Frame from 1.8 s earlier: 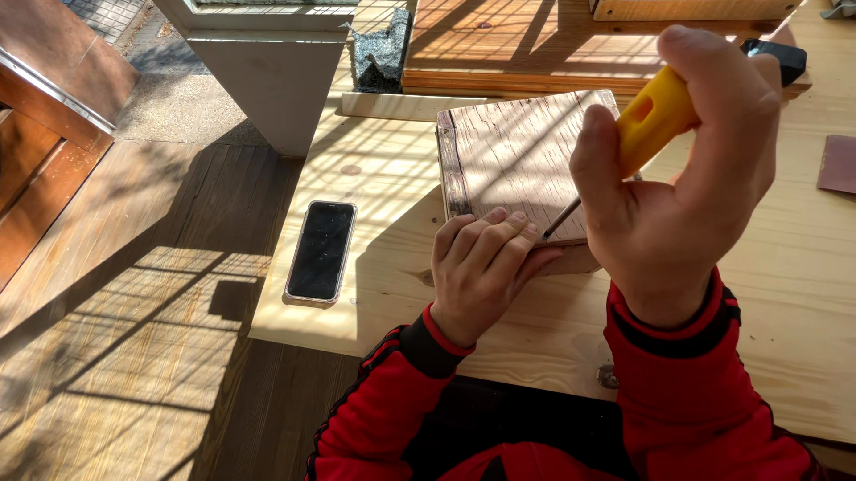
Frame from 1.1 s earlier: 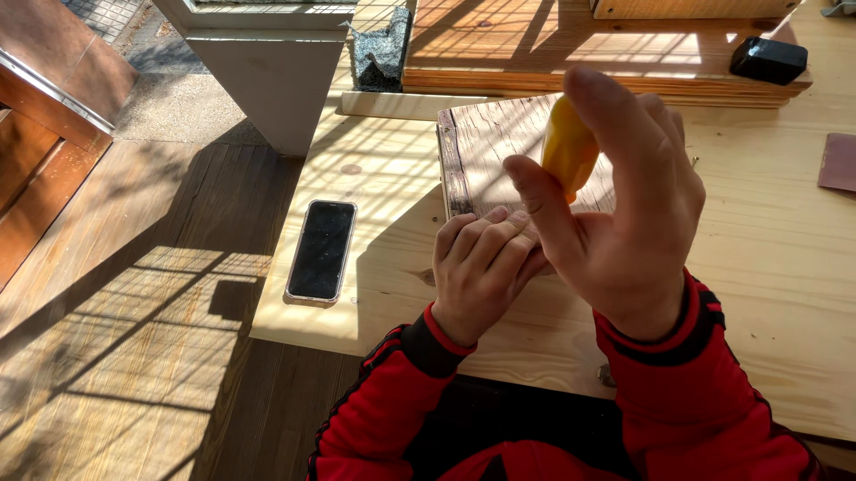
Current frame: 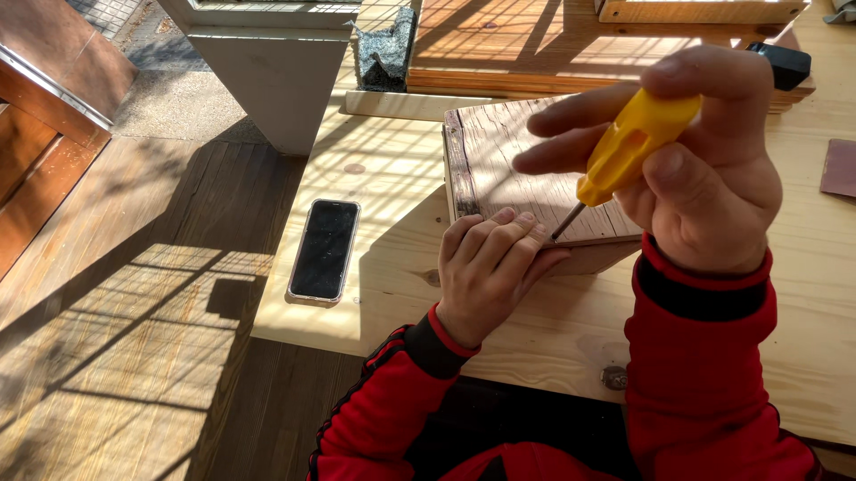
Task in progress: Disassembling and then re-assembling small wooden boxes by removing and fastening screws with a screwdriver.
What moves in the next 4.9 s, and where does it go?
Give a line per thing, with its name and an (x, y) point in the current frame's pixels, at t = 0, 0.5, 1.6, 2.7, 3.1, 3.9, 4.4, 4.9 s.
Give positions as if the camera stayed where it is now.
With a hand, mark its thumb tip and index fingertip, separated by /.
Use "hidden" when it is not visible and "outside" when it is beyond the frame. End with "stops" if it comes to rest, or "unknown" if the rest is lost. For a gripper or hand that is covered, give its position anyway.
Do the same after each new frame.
yellow-handled screwdriver: (629, 150) (627, 149) (634, 125) (619, 131) (640, 141) (613, 116) (659, 108) (661, 139)
right hand: (662, 146)/(665, 85) (600, 122)/(653, 89) (630, 126)/(676, 44) (584, 163)/(640, 55) (555, 150)/(674, 66) (569, 113)/(675, 15) (625, 81)/(667, 54) (749, 109)/(705, 86)

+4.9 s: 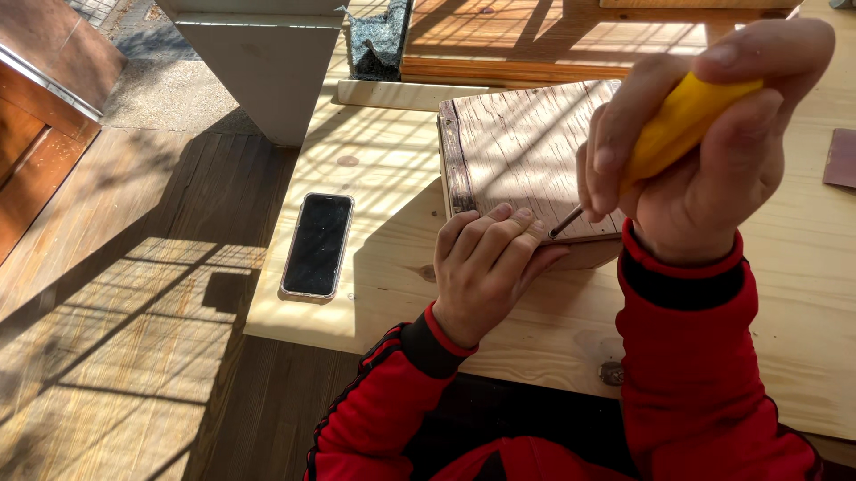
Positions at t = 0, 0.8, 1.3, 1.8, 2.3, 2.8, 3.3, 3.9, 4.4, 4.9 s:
yellow-handled screwdriver: (669, 134) (671, 110) (635, 157) (649, 130) (642, 131) (673, 124) (744, 179) (723, 179) (659, 224) (635, 235)
small wooden box: (538, 167) (538, 167) (539, 168) (539, 167) (536, 169) (535, 168) (548, 176) (569, 185) (540, 180) (534, 200)
left hand: (569, 242)/(539, 231) (569, 242)/(537, 234) (569, 242)/(541, 231) (571, 243)/(541, 231) (570, 242)/(540, 231) (568, 240)/(539, 233) (570, 241)/(543, 234) (510, 286)/(504, 236) (402, 138)/(435, 124) (445, 280)/(436, 260)
right hand: (769, 101)/(719, 75) (765, 78)/(703, 55) (712, 126)/(673, 84) (727, 51)/(704, 42) (697, 99)/(672, 71) (656, 102)/(656, 77) outside/(849, 57) (697, 172)/(702, 170) (610, 242)/(632, 205) (622, 245)/(607, 192)

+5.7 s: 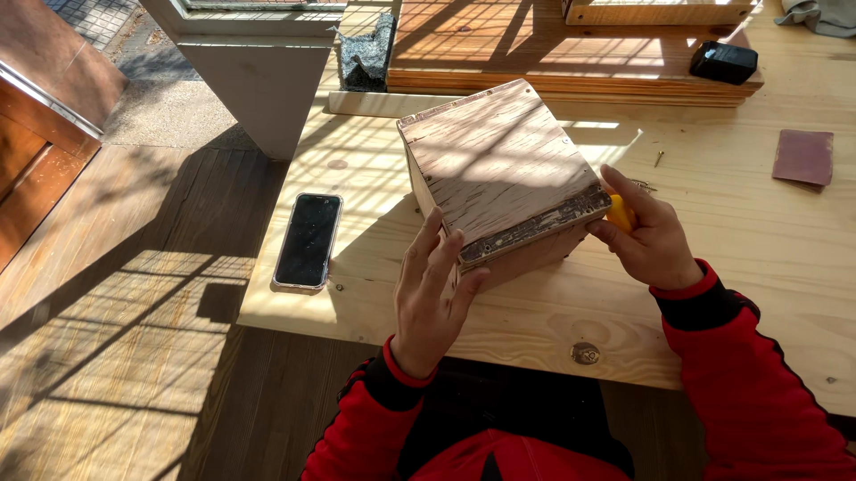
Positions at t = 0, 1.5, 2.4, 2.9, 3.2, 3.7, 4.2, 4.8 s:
yellow-handled screwdriver: (619, 214) (608, 213) (606, 195) (614, 197) (616, 196) (625, 196) (625, 217) (624, 241)
small wooden box: (503, 183) (499, 182) (521, 174) (523, 174) (522, 172) (522, 171) (520, 174) (532, 188)
left hand: (484, 268)/(459, 234) (486, 270)/(474, 250) (551, 279)/(564, 251) (559, 265)/(565, 249) (567, 257)/(565, 251) (565, 255)/(565, 242) (544, 264)/(530, 262) (521, 278)/(508, 273)
right hand: (592, 227)/(607, 168) (601, 220)/(598, 187) (624, 188)/(628, 150) (621, 191)/(630, 151) (619, 190)/(628, 151) (626, 191)/(636, 149) (622, 207)/(624, 233) (662, 188)/(664, 193)

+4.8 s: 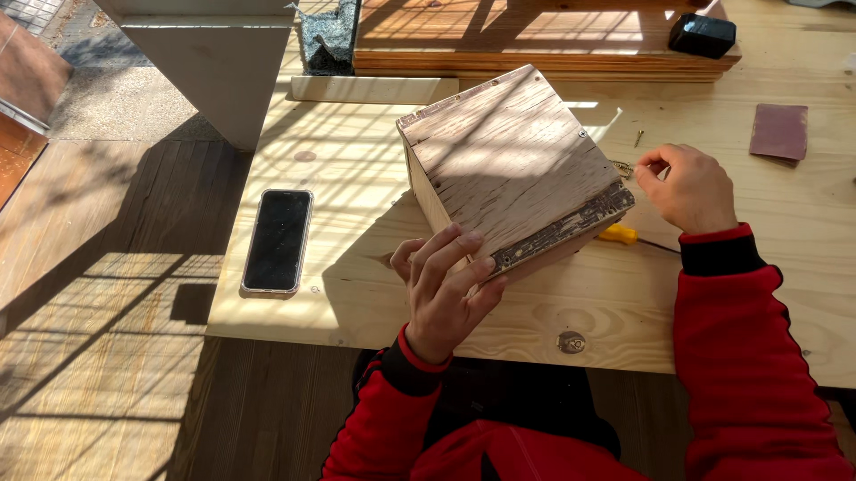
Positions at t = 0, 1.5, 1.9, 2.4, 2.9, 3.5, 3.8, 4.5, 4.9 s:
brass screw: hidden (641, 167) (622, 197) (507, 248) (501, 252) (495, 255) (497, 254) stops
right hand: (643, 169)/(645, 174) (646, 167)/(643, 164) (637, 192)/(649, 191) (514, 248)/(516, 247) (513, 250)/(509, 253) (508, 255)/(502, 259) (510, 253)/(504, 257) (515, 251)/(513, 258) (513, 251)/(512, 255)

